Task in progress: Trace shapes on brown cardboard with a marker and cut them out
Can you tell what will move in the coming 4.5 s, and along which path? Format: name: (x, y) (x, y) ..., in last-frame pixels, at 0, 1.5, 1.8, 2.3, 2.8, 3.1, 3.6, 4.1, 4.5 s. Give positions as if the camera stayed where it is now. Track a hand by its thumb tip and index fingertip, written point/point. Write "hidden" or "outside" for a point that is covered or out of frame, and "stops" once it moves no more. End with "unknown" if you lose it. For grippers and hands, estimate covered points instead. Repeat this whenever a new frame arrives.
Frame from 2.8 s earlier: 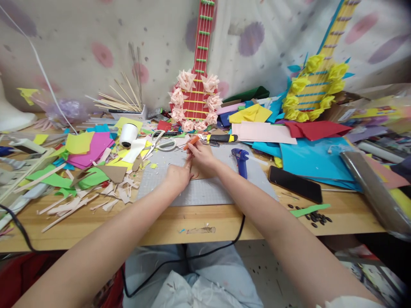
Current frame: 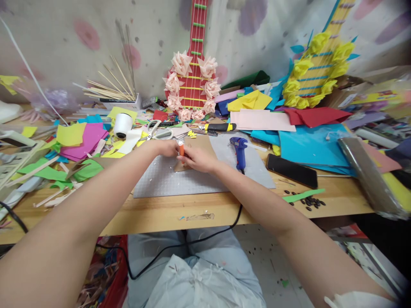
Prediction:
orange marker: (181, 151) (192, 156) (213, 143) (213, 145) (212, 145) (215, 146) (215, 147) (215, 144) (211, 151)
J-shaped cardboard template: hidden (184, 158) (187, 156) (187, 155) (193, 154) (171, 145) hidden hidden hidden
left hand: (179, 157)/(181, 158) (185, 162)/(184, 159) (186, 161)/(185, 156) (185, 161)/(190, 154) (191, 170)/(188, 166) (175, 149)/(171, 147) (167, 140)/(164, 134) (187, 158)/(184, 149) (188, 160)/(185, 150)
right hand: (179, 157)/(180, 158) (190, 163)/(191, 164) (207, 147)/(206, 148) (209, 145)/(207, 145) (208, 146)/(206, 146) (210, 145)/(208, 145) (210, 148)/(207, 146) (210, 145)/(209, 144) (204, 149)/(206, 154)

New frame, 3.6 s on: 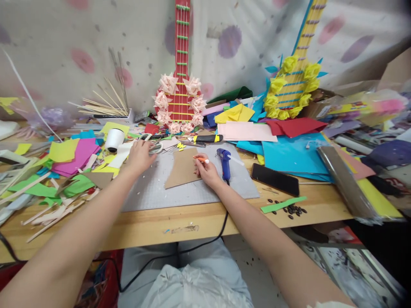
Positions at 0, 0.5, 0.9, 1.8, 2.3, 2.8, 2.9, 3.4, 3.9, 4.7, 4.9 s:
orange marker: (202, 159) (201, 156) (198, 164) (200, 162) (202, 160) (198, 164) (198, 163) (203, 162) (202, 161) (193, 140) (197, 141)
left hand: (156, 154)/(154, 148) (175, 170)/(173, 162) (176, 173)/(174, 163) (175, 172)/(174, 164) (164, 167)/(166, 159) (150, 163)/(151, 157) (144, 161)/(144, 156) (163, 157)/(165, 151) (172, 149)/(172, 145) (178, 134)/(180, 133) (180, 135)/(180, 134)
right hand: (196, 160)/(195, 158) (196, 158)/(196, 157) (191, 162)/(193, 166) (193, 160)/(196, 163) (194, 159)/(196, 161) (192, 164)/(191, 158) (192, 164)/(191, 158) (196, 160)/(194, 155) (195, 163)/(195, 156) (189, 142)/(189, 137) (192, 146)/(191, 140)

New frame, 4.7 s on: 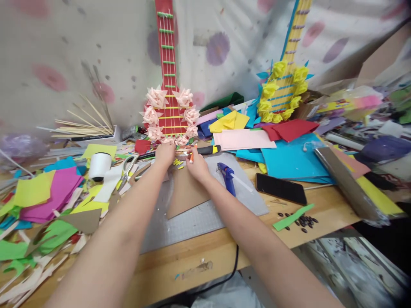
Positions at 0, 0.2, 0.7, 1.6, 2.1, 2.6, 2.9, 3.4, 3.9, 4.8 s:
orange marker: (191, 157) (195, 156) (198, 160) (189, 181) (188, 181) (189, 182) (190, 181) (188, 180) (186, 181) (153, 160)
clear marker cap: hidden hidden hidden (167, 183) (172, 184) (174, 184) (176, 184) (174, 184) (171, 188) hidden
left hand: (173, 151)/(174, 149) (175, 151)/(175, 149) (176, 148)/(174, 145) (169, 184)/(168, 180) (174, 186)/(175, 182) (175, 186)/(178, 183) (175, 187)/(179, 183) (178, 186)/(178, 176) (179, 186)/(175, 180) (148, 166)/(145, 164)
right hand: (187, 160)/(186, 153) (191, 162)/(189, 156) (192, 164)/(191, 158) (191, 170)/(188, 178) (190, 169)/(186, 177) (189, 170)/(185, 178) (188, 170)/(185, 178) (187, 171)/(185, 179) (183, 170)/(180, 180) (187, 171)/(188, 174)

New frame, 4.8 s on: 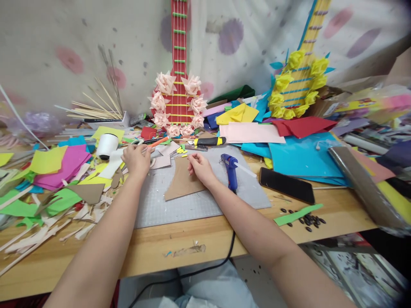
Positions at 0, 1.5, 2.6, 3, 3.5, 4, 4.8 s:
brown cardboard sheet: (183, 179) (149, 158) (176, 162) stops
white-handled scissors: hidden hidden hidden (129, 124) (121, 106) (170, 142) (201, 157)
left hand: (151, 149)/(148, 148) (145, 160)/(142, 160) unknown
right hand: (189, 157)/(189, 160) (187, 163)/(187, 160) (190, 165)/(195, 163) (186, 170)/(189, 168) (186, 168)/(189, 167) (193, 158)/(194, 156) (201, 152)/(190, 159)

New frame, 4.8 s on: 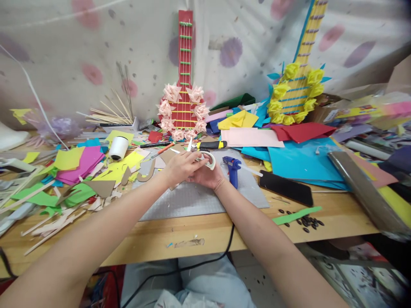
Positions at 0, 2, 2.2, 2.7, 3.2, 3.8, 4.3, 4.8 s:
brown cardboard sheet: (171, 157) (171, 157) (171, 157) (171, 157) (180, 162) (181, 153) (208, 154) (204, 170)
white-handled scissors: (202, 157) (202, 156) (200, 155) (201, 159) (199, 158) (210, 149) (236, 145) (226, 155)
blue hot glue gun: (232, 170) (232, 170) (232, 170) (232, 170) (232, 170) (243, 173) (243, 176) (242, 179)
right hand: (202, 154)/(192, 159) (200, 155)/(203, 147) (198, 157)/(203, 149) (198, 158)/(201, 159) (197, 159)/(201, 160) (202, 155)/(213, 151) (229, 152)/(236, 145) (224, 163)/(229, 155)

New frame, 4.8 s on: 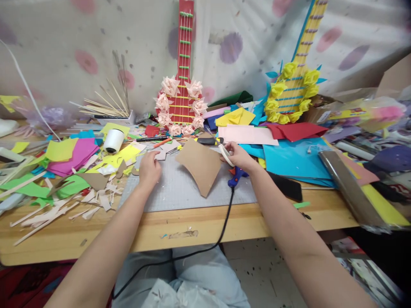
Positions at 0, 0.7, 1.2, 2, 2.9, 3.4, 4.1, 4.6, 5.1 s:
brown cardboard sheet: (200, 164) (192, 166) (178, 149) (148, 150) (154, 153) (157, 153) (161, 155) stops
white-handled scissors: (222, 151) (214, 149) (206, 139) (186, 165) (190, 167) (194, 168) stops
left hand: (156, 161)/(162, 152) (168, 171)/(163, 156) (175, 155)/(174, 157) (162, 157)/(160, 154) (169, 160)/(167, 157) (173, 161)/(172, 159) (176, 162)/(175, 160) stops
right hand: (220, 158)/(225, 151) (210, 156)/(217, 149) (199, 143)/(209, 140) (180, 164)/(182, 172) (183, 169)/(188, 172) (188, 170)/(193, 172) (189, 168)/(192, 171) (188, 170)/(193, 172) (190, 172)/(197, 172)

